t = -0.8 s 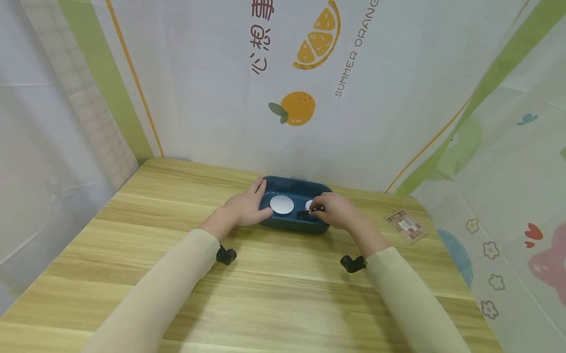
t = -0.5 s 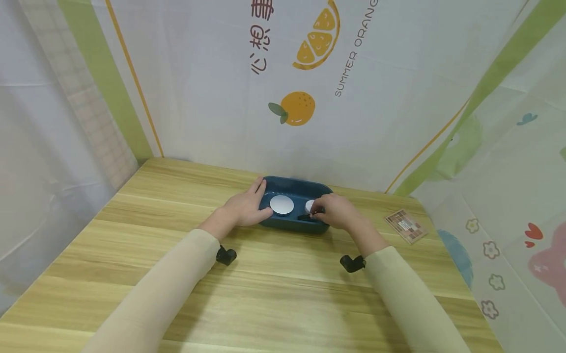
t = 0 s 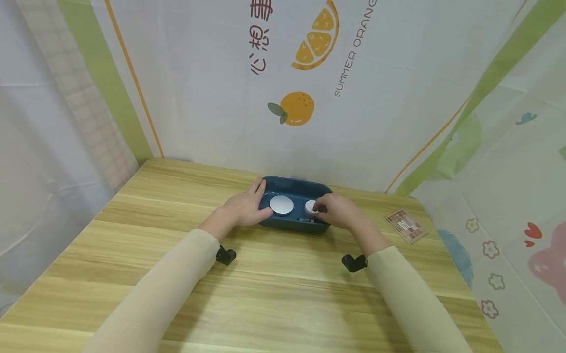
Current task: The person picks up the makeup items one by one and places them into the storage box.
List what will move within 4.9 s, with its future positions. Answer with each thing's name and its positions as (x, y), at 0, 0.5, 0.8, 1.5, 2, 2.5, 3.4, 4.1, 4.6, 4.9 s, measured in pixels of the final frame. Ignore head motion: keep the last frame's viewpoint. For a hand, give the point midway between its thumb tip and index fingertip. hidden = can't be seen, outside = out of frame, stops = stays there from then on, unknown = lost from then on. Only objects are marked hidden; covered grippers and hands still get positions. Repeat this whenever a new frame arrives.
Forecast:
square eyeshadow palette: (406, 227) (406, 227) (406, 227) (406, 227) (406, 226) (405, 225) (405, 226) (403, 228) (392, 220) (382, 209)
right hand: (312, 214) (316, 210) (323, 203) (357, 200) (384, 210) (404, 223) (407, 231) (407, 233) (393, 225) (383, 216)

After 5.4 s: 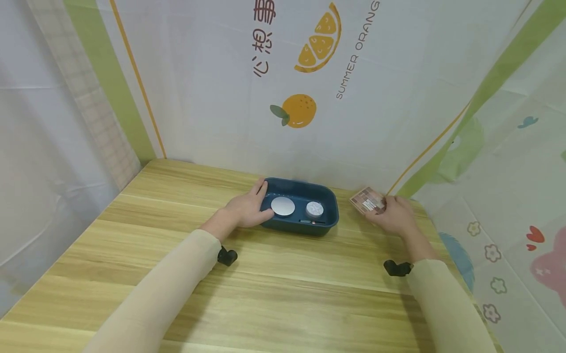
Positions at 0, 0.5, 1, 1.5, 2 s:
square eyeshadow palette: (370, 204) (355, 192) (326, 188) (303, 198) (292, 204)
right hand: (372, 206) (357, 194) (329, 190) (304, 200) (292, 205)

